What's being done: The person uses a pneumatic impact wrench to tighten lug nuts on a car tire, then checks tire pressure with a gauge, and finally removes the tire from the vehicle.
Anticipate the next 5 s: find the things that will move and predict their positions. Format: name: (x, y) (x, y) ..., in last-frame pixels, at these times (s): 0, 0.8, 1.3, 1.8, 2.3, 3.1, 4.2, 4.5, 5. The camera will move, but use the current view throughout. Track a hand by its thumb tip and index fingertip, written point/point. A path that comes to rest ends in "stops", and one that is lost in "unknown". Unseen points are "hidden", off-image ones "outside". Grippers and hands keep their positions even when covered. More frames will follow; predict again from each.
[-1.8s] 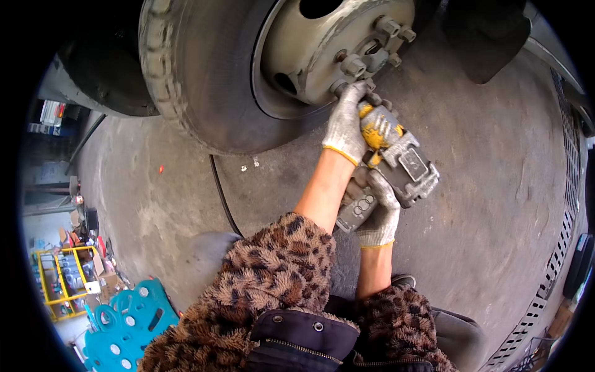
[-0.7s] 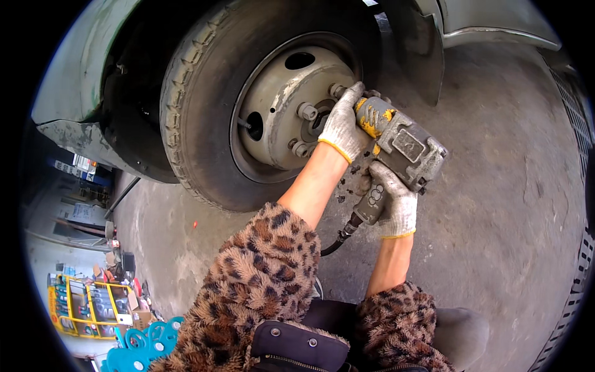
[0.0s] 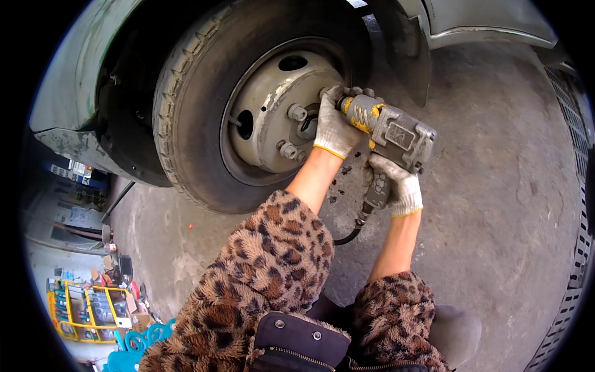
grey and yellow pneumatic impact wrench: (386, 130) (389, 132) (402, 149) (364, 167) (371, 170) (375, 167) (394, 118) (397, 107) (397, 103)
truck wheel with black tire and grey steel rim: (284, 112) (292, 112) (295, 93) (295, 93) (295, 93) (295, 93) (290, 82) (284, 83) (285, 85)
left hand: (339, 85)/(347, 93) (344, 81)/(352, 92) (361, 83)/(368, 96) (284, 153)/(275, 158) (293, 162)/(289, 160) (298, 167)/(297, 164) (336, 70)/(359, 74) (336, 64)/(358, 68) (268, 162)/(269, 155)
right hand: (374, 159)/(375, 153) (370, 157)/(367, 162) (383, 175)/(374, 169) (349, 195)/(349, 189) (355, 195)/(354, 188) (358, 192)/(354, 181) (372, 150)/(370, 144) (377, 135)/(370, 132) (383, 134)/(371, 124)

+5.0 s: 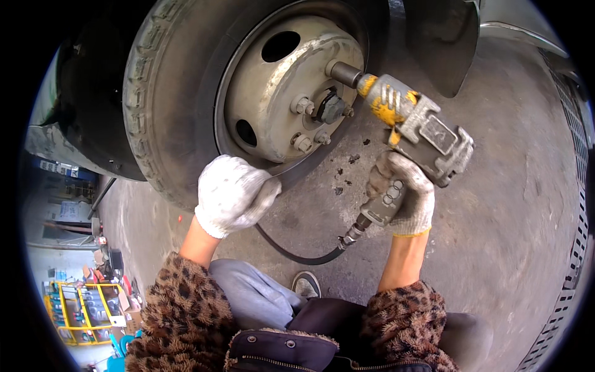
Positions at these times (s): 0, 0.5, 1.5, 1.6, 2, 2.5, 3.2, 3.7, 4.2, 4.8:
grey and yellow pneumatic impact wrench: (416, 123) (406, 123) (411, 133) (411, 136) (412, 141) (416, 135) (412, 136) (387, 136) (403, 139) (405, 135)
truck wheel with black tire and grey steel rim: (288, 91) (292, 79) (301, 85) (299, 87) (299, 87) (299, 87) (299, 87) (299, 87) (289, 91) (289, 94)
left hand: (267, 183)/(270, 178) (286, 155)/(282, 148) (224, 137)/(224, 114) (225, 149)/(225, 128) (226, 155)/(223, 136) (228, 161)/(228, 146) (343, 135)/(340, 133) (347, 88)/(358, 99) (180, 127)/(117, 87) (193, 154)/(143, 128)
right hand: (399, 158)/(385, 141) (381, 156)/(368, 150) (392, 164)/(391, 157) (395, 167)/(391, 163) (399, 166)/(387, 152) (403, 165)/(393, 152) (391, 167)/(387, 163) (371, 165)/(367, 163) (391, 167)/(385, 164) (386, 159)/(382, 160)

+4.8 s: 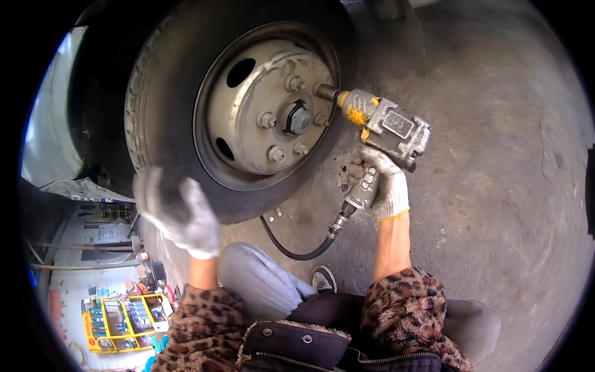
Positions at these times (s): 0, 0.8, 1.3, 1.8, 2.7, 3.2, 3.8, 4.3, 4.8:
grey and yellow pneumatic impact wrench: (381, 123) (375, 154) (350, 176) (359, 166) (354, 174) (351, 179) (344, 176) (350, 173) (352, 175)
left hand: (190, 178)/(152, 169) (326, 112)/(348, 115) (292, 141)/(314, 139) (234, 154)/(236, 152) (253, 152)/(263, 167) (256, 158)/(267, 167) (297, 129)/(311, 130) (287, 127)/(303, 123) (276, 146)/(306, 143)
right hand: (365, 149)/(362, 151) (362, 186)/(358, 183) (339, 212)/(344, 195) (344, 202)/(346, 197) (334, 209)/(335, 197) (334, 212)/(333, 203) (327, 210)/(330, 201) (333, 208)/(335, 197) (335, 212)/(335, 211)

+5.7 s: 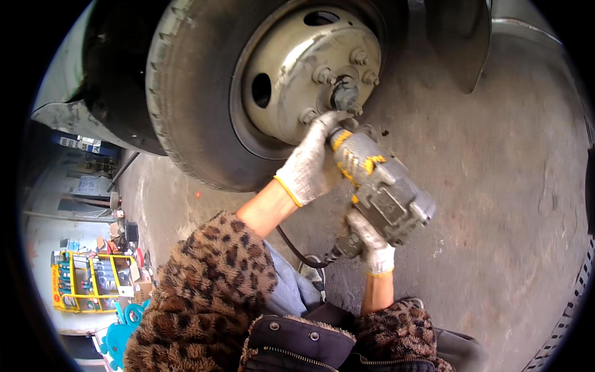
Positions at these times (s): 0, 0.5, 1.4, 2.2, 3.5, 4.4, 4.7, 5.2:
grey and yellow pneumatic impact wrench: (377, 181) (393, 153) (400, 170) (357, 156) (388, 167) (381, 170) (365, 160) (384, 151)
left hand: (339, 111)/(352, 120) (338, 82)/(359, 87) (345, 97)/(372, 101) (305, 88)/(332, 94) (323, 91)/(362, 89) (334, 82)/(348, 98) (318, 87)/(331, 99) (339, 75)/(359, 79)
right hand: (352, 212)/(353, 211) (363, 188)/(363, 179) (372, 214)/(368, 212) (334, 191)/(338, 185) (351, 208)/(355, 205) (343, 207)/(343, 207) (334, 196)/(334, 192) (350, 184)/(352, 172)

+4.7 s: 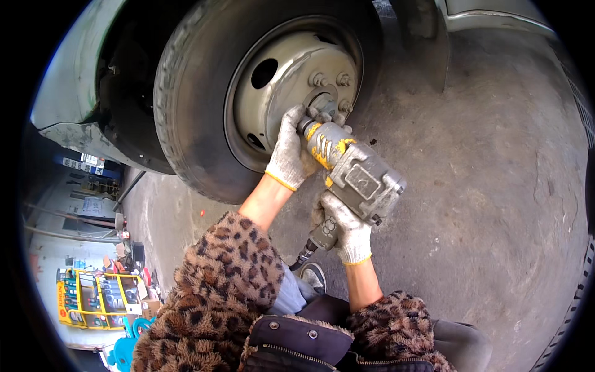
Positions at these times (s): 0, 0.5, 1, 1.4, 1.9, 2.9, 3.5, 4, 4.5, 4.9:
grey and yellow pneumatic impact wrench: (349, 167) (364, 157) (366, 170) (363, 169) (365, 174) (363, 170) (356, 174) (358, 185) (369, 167) (360, 176)
truck wheel with black tire and grey steel rim: (290, 93) (279, 98) (282, 99) (282, 99) (282, 99) (282, 99) (283, 99) stops
left hand: (301, 106)/(313, 116) (316, 94)/(334, 96) (314, 107)/(330, 102) (314, 110)/(326, 107) (322, 109)/(335, 115) (317, 96)/(333, 113) (318, 105)/(326, 117) (316, 123)/(325, 131) (318, 99)/(336, 106) (311, 122)/(312, 118)
right hand: (324, 203)/(324, 200) (336, 191)/(338, 180) (339, 210)/(340, 199) (336, 212)/(336, 202) (341, 214)/(338, 205) (341, 209)/(337, 213) (334, 212)/(331, 214) (333, 220)/(334, 205) (339, 209)/(338, 198) (333, 211)/(335, 187)

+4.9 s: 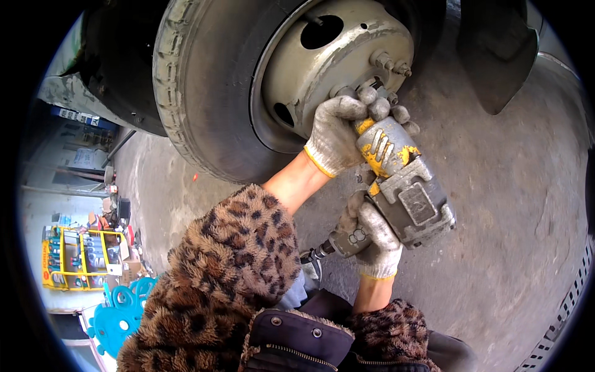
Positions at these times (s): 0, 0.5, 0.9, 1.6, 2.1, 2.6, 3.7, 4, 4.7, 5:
grey and yellow pneumatic impact wrench: (402, 179) (399, 181) (402, 181) (390, 176) (407, 182) (404, 167) (404, 177) (398, 176) (409, 170) (418, 156)
left hand: (359, 102)/(363, 100) (367, 88)/(377, 112) (369, 87)/(377, 101) (363, 87)/(372, 106) (382, 87)/(391, 107) (365, 70)/(378, 91) (372, 81)/(382, 96) (368, 86)/(378, 104) (379, 73)/(392, 94) (378, 61)/(390, 78)
right hand: (361, 210)/(363, 181) (362, 217)/(357, 219) (365, 218)/(360, 214) (355, 207)/(352, 208) (368, 208)/(370, 184) (360, 205)/(366, 182) (365, 209)/(362, 217) (363, 207)/(360, 214) (368, 201)/(369, 187) (380, 189)/(378, 175)

